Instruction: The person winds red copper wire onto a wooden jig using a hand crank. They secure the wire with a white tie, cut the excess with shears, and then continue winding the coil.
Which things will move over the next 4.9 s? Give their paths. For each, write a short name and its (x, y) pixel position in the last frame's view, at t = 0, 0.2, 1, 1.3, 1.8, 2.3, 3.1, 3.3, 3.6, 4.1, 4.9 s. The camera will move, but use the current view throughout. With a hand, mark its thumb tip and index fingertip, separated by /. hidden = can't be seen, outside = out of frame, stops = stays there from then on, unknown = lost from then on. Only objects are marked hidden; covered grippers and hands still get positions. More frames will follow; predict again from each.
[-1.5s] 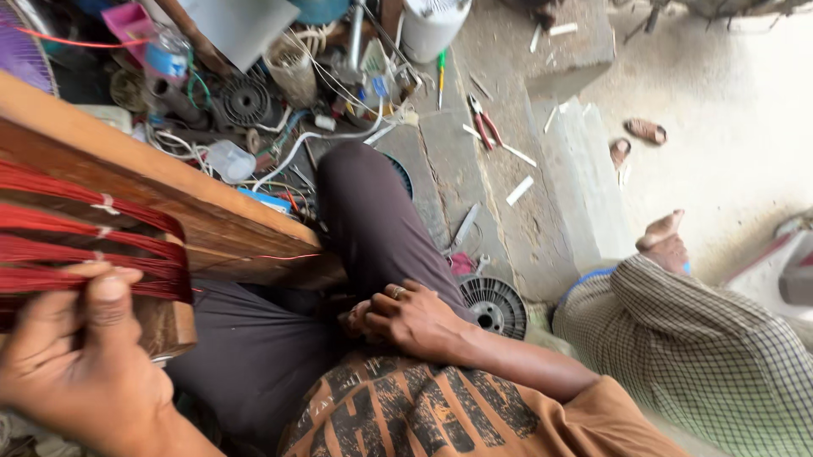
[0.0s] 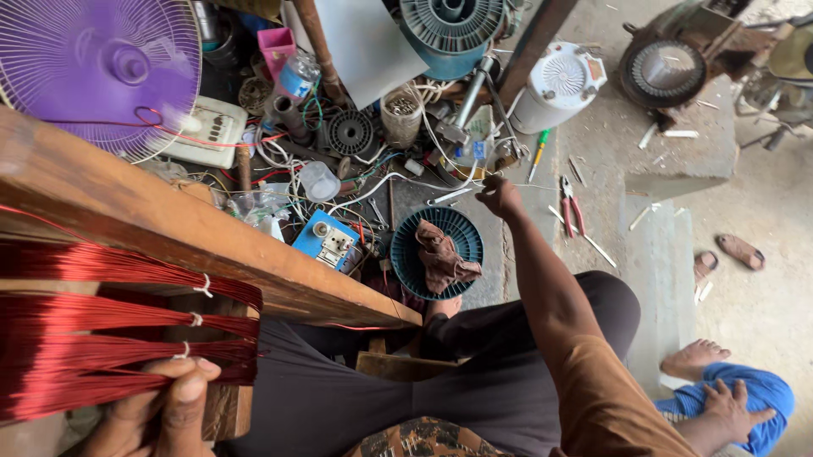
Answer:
thin white tie: (523, 185) (514, 184) (492, 228) (479, 255) (516, 190) (586, 67) (387, 304) (378, 265) (388, 258) (393, 244) (389, 242)
left hand: (187, 384)/(182, 370) (234, 387)/(230, 379) (285, 310)/(274, 311) (330, 272)/(316, 264) (358, 257)/(348, 246) (357, 252)/(346, 243) (362, 291)/(347, 286) (367, 285)/(350, 276) (373, 280)/(357, 278) (370, 276)/(355, 267) (379, 258)/(362, 244)
right hand: (463, 191)/(476, 175) (438, 175)/(447, 136) (518, 211)/(498, 200) (499, 248)/(456, 231) (534, 111)/(523, 115) (581, 14)/(565, 37) (396, 290)/(398, 276) (391, 249)/(389, 244) (405, 250)/(396, 242) (390, 254)/(392, 239) (411, 252)/(411, 249)

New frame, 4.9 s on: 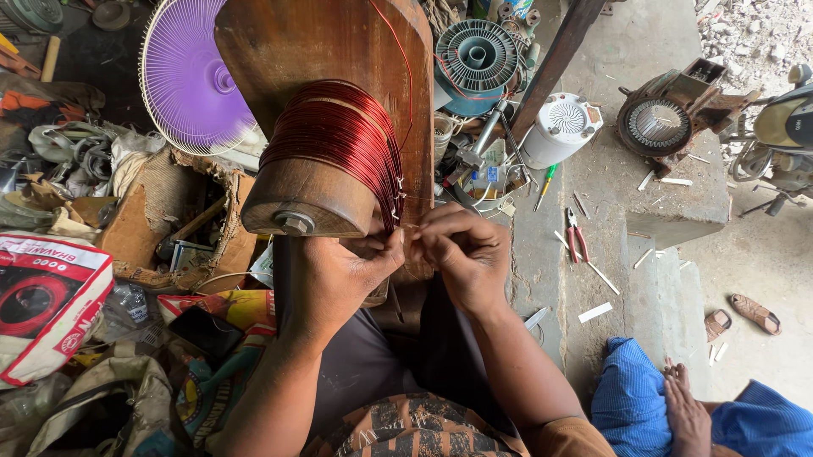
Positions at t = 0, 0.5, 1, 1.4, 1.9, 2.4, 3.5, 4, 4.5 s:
thin white tie: (410, 227) (418, 211) (420, 203) (413, 199) (422, 196) (414, 188) (412, 182) (407, 180) (410, 174)
left hand: (401, 239)/(388, 225) (407, 225)/(392, 213) (402, 220)/(387, 218) (404, 225)/(393, 216) (408, 208)/(397, 203) (409, 205)/(385, 194) (403, 207)/(387, 186) (397, 212)/(386, 198) (398, 211)/(387, 200)
right hand: (428, 238)/(428, 235) (438, 220)/(438, 195) (442, 205)/(453, 188) (420, 208)/(440, 189) (437, 204)/(465, 175) (419, 195)/(436, 171) (430, 188)/(454, 166) (421, 187)/(445, 164) (431, 182)/(454, 167)

